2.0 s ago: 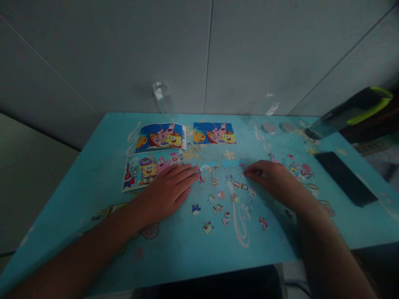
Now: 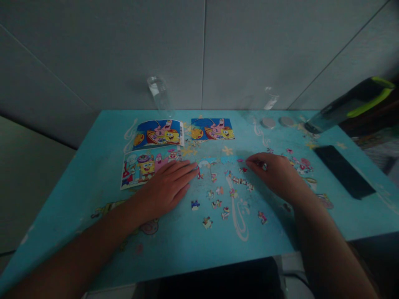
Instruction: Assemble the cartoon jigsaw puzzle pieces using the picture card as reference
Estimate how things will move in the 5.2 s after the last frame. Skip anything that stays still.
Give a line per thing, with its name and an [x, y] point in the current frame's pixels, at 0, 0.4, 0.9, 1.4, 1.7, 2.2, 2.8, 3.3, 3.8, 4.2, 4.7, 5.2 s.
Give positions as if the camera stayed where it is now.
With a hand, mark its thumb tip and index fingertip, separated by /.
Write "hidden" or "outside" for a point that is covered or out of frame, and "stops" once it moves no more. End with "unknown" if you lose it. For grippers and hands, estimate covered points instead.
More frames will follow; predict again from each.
red and white puzzle piece: hidden hidden hidden hidden hidden hidden hidden [302, 162] [307, 164] [255, 193] [199, 175] [201, 179]
right hand: [251, 163]/[247, 164] [245, 173]/[240, 173] [239, 180]/[237, 180] [235, 184]/[233, 184] [230, 187]/[230, 187] [227, 188]/[227, 187] [234, 178]/[232, 182] [307, 170]/[301, 167] [313, 171]/[308, 172] [257, 200]/[247, 189] [203, 174]/[196, 176] [205, 179]/[201, 179]

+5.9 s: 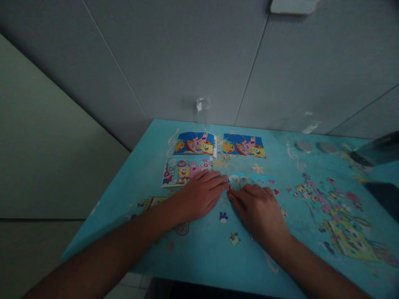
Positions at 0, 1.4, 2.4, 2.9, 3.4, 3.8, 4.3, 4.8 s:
dark blue puzzle piece: [223, 217] [223, 218] [231, 202] stops
left hand: [221, 197]/[231, 186] [219, 200]/[231, 193] stops
right hand: [233, 196]/[233, 200] [228, 223]/[225, 219] [236, 205]/[233, 205] [235, 204]/[234, 202] [250, 229]/[240, 216] [254, 235]/[245, 219] [273, 232]/[260, 214] [313, 233]/[300, 222]

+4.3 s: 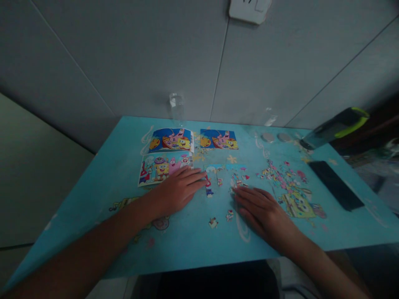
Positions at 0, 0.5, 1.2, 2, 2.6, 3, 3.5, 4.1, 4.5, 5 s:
pink and red puzzle piece: hidden [263, 221] [253, 215] [241, 209] hidden hidden hidden hidden hidden hidden
right hand: [245, 210]/[234, 198] [274, 205]/[265, 199] [237, 212]/[231, 189] [250, 215]/[239, 196] [268, 228]/[259, 209] [262, 210]/[254, 195] [264, 214]/[256, 199] [241, 182]/[234, 176] [231, 174]/[225, 170] [222, 186]/[219, 180]

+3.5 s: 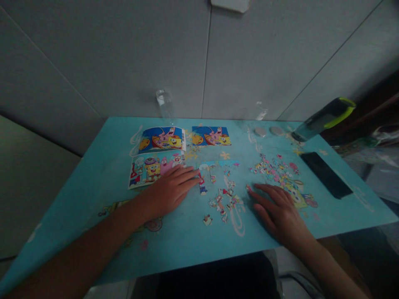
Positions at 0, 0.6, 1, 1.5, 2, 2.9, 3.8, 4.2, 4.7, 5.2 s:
right hand: [258, 207]/[250, 193] [234, 178]/[226, 172] [224, 170]/[218, 166] [215, 183]/[212, 177] [220, 179]/[215, 176] [227, 174]/[224, 174] [217, 192]/[213, 194] [214, 188]/[209, 187] [211, 195]/[208, 188] [210, 194]/[207, 188]

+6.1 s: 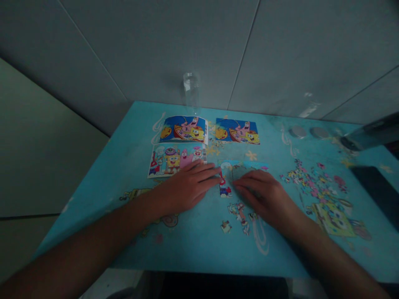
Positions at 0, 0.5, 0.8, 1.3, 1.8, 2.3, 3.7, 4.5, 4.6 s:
white patterned puzzle piece: [233, 208] [233, 208] [233, 208] [233, 208] [234, 211] [232, 194] stops
left hand: [209, 189]/[223, 182] [208, 188]/[223, 182] [207, 189]/[223, 181] [211, 192]/[224, 188] [216, 204]/[227, 199] stops
right hand: [239, 190]/[231, 186] [249, 181]/[242, 180] [253, 180]/[245, 178] [232, 217]/[235, 204] [237, 213]/[235, 214] [237, 191]/[233, 192] [240, 197]/[237, 192] [238, 199]/[237, 194] [238, 199]/[237, 195]

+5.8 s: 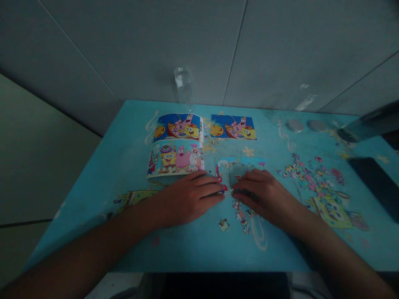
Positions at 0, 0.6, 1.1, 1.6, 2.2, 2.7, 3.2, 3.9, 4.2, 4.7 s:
yellow-green puzzle piece: [224, 224] [224, 224] [224, 224] [224, 224] [222, 231] [218, 229] [216, 230] [213, 229] stops
right hand: [236, 196]/[233, 193] [250, 180]/[242, 178] [249, 179]/[242, 177] [245, 183]/[239, 182] [221, 242]/[227, 233] [224, 238]/[225, 241] [223, 239]/[223, 242] [225, 244]/[218, 233] [257, 189]/[254, 189] [251, 197]/[250, 195]

